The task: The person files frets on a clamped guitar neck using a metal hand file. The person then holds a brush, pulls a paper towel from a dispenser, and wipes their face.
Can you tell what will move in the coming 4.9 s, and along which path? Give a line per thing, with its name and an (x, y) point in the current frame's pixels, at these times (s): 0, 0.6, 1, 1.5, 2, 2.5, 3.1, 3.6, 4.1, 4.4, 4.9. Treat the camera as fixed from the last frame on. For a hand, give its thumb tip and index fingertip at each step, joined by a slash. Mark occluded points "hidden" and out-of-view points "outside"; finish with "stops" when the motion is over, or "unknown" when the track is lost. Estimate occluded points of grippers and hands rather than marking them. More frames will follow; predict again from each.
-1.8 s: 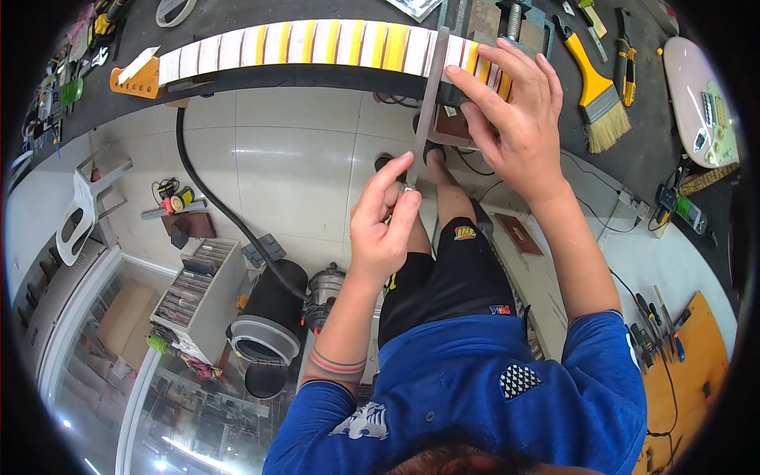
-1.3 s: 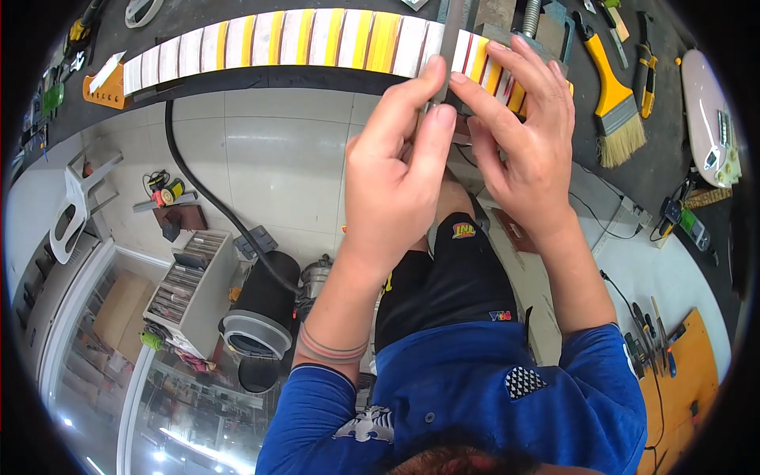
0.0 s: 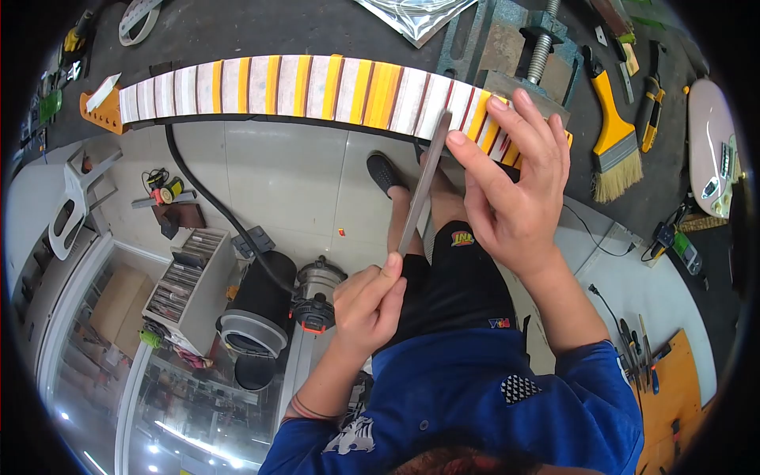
metal hand file: (423, 190) (451, 105) (425, 183) (427, 178) (425, 182) (428, 169) (455, 79) (408, 200) (421, 192) (454, 91) (450, 105)
left hand: (399, 268)/(400, 242) (424, 221)/(430, 175) (402, 273)/(402, 244) (401, 272)/(402, 240) (397, 268)/(401, 242) (398, 262)/(402, 236) (429, 200)/(435, 157) (384, 278)/(382, 258) (397, 274)/(391, 250) (426, 203)/(428, 161) (424, 211)/(426, 173)
right hand: (485, 175)/(450, 140) (477, 173)/(452, 138) (486, 173)/(452, 141) (470, 176)/(451, 136) (484, 174)/(450, 138) stops

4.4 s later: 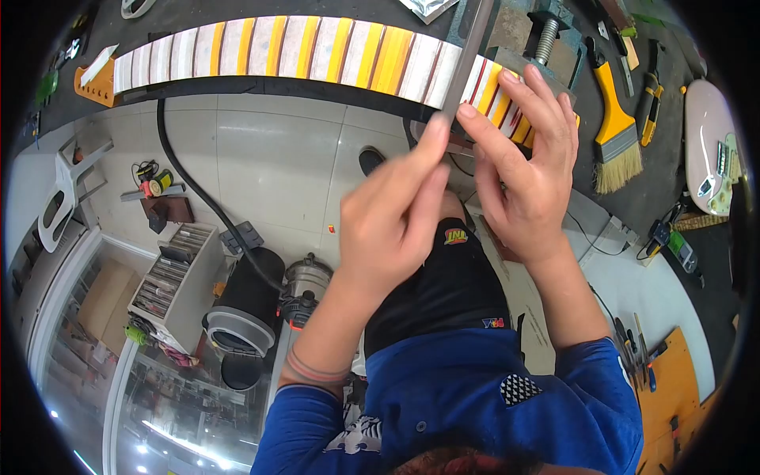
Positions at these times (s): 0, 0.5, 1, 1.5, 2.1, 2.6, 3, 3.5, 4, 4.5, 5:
metal hand file: (465, 62) (460, 78) (449, 102) (411, 182) (464, 65) (479, 29) (429, 156) (446, 96) (438, 121) (428, 145) (422, 167)
left hand: (432, 179)/(438, 130) (428, 190)/(435, 145) (415, 215)/(422, 178) (389, 263)/(385, 241) (429, 198)/(433, 151) (453, 134)/(469, 72) (389, 259)/(406, 231) (406, 227)/(424, 185) (393, 238)/(412, 207) (388, 253)/(406, 224) (386, 264)/(403, 234)

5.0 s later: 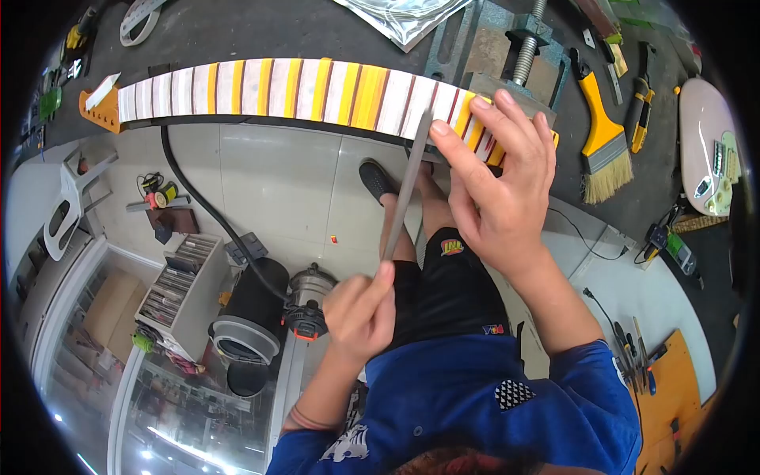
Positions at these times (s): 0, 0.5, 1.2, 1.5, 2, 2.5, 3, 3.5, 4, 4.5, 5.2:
metal hand file: (406, 190) (405, 193) (441, 63) (408, 181) (418, 149) (428, 115) (434, 99) (399, 210) (435, 97) (437, 88) (406, 197)
left hand: (376, 279)/(389, 253) (378, 284)/(389, 260) (416, 185)/(432, 132) (379, 269)/(391, 248) (388, 257)/(397, 230) (399, 225)/(408, 195) (401, 210)/(414, 175) (372, 286)/(380, 269) (407, 201)/(420, 160) (406, 199)/(417, 160) (373, 278)/(384, 258)
right hand: (468, 173)/(434, 132) (466, 176)/(435, 132) (473, 172)/(435, 133) (463, 172)/(432, 139) (463, 171)/(429, 144) stops

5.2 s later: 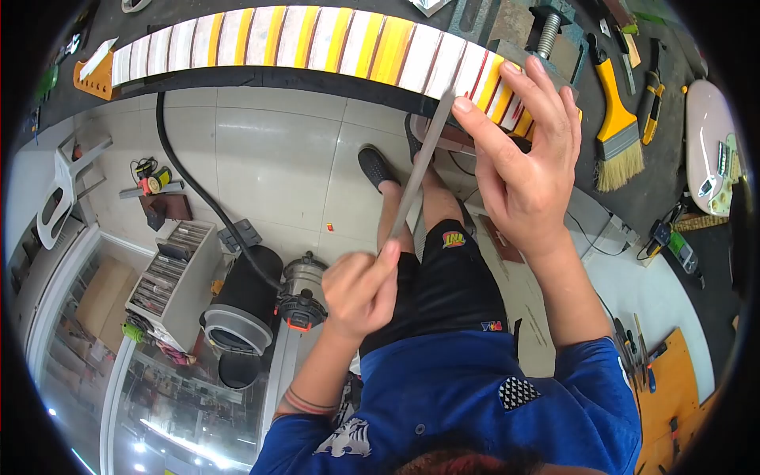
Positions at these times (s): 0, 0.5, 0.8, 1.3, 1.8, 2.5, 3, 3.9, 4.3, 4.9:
metal hand file: (419, 171) (413, 179) (459, 63) (465, 24) (419, 79) (436, 163) (430, 137) (426, 160) (456, 92) (430, 157)
left hand: (379, 260)/(395, 236) (383, 265)/(392, 245) (419, 188)/(436, 140) (433, 137)/(446, 77) (400, 198)/(380, 131) (405, 262)/(400, 226) (393, 242)/(390, 204) (398, 251)/(394, 219) (409, 222)/(413, 180) (405, 244)/(406, 210)
right hand: (491, 145)/(454, 108) (488, 143)/(453, 110) (484, 141)/(452, 110) (483, 144)/(458, 108) (510, 152)/(488, 107) (500, 151)/(473, 117) (493, 149)/(457, 111) stops

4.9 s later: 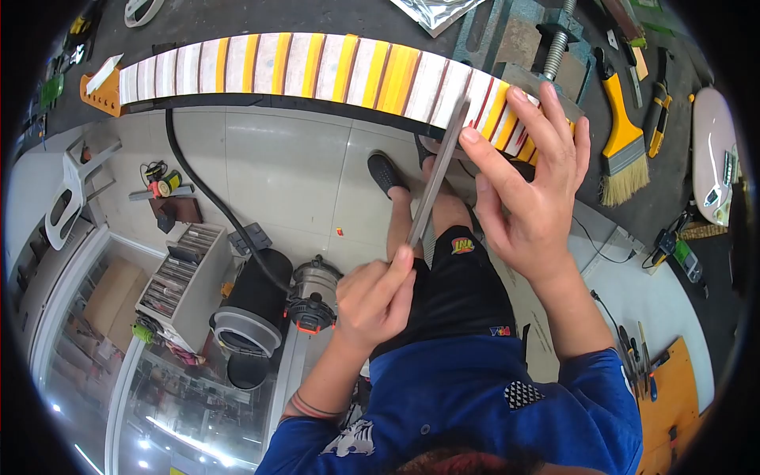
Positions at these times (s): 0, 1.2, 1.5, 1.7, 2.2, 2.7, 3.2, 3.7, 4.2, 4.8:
metal hand file: (436, 178) (483, 50) (431, 186) (483, 48) (481, 47) (480, 50) (474, 70) (431, 193) (487, 93) (505, 50)
left hand: (411, 261)/(412, 231) (442, 187)/(446, 128) (402, 268)/(407, 235) (443, 192)/(452, 134) (440, 193)/(452, 136) (438, 199)/(450, 144) (434, 214)/(441, 168) (404, 284)/(401, 254) (449, 221)/(452, 174) (470, 183)/(476, 128)
right hand: (501, 173)/(463, 140) (490, 175)/(463, 134) (486, 176)/(463, 133) (483, 176)/(463, 129) (485, 176)/(462, 130) (491, 174)/(463, 129) (496, 172)/(466, 129) (507, 178)/(487, 137) stops

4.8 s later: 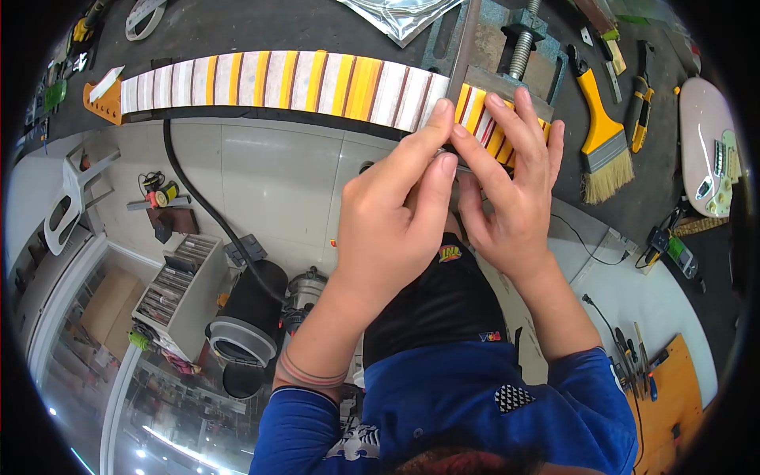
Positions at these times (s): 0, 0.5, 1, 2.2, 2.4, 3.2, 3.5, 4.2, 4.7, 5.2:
metal hand file: (463, 53) (465, 48) (463, 56) (430, 157) (459, 68) (402, 213) (408, 199) (429, 168) (421, 186) (414, 204)
left hand: (437, 182)/(438, 128) (433, 191)/(437, 140) (433, 192)/(438, 140) (407, 248)/(410, 214) (429, 200)/(434, 154) (387, 289)/(383, 266) (389, 282)/(383, 256) (403, 254)/(405, 223) (395, 263)/(399, 234) (393, 281)/(392, 257)
right hand: (479, 176)/(447, 133) (477, 176)/(448, 133) (477, 177)/(448, 134) (477, 177)/(445, 137) (476, 175)/(445, 137) (476, 173)/(442, 140) (474, 173)/(441, 145) stops

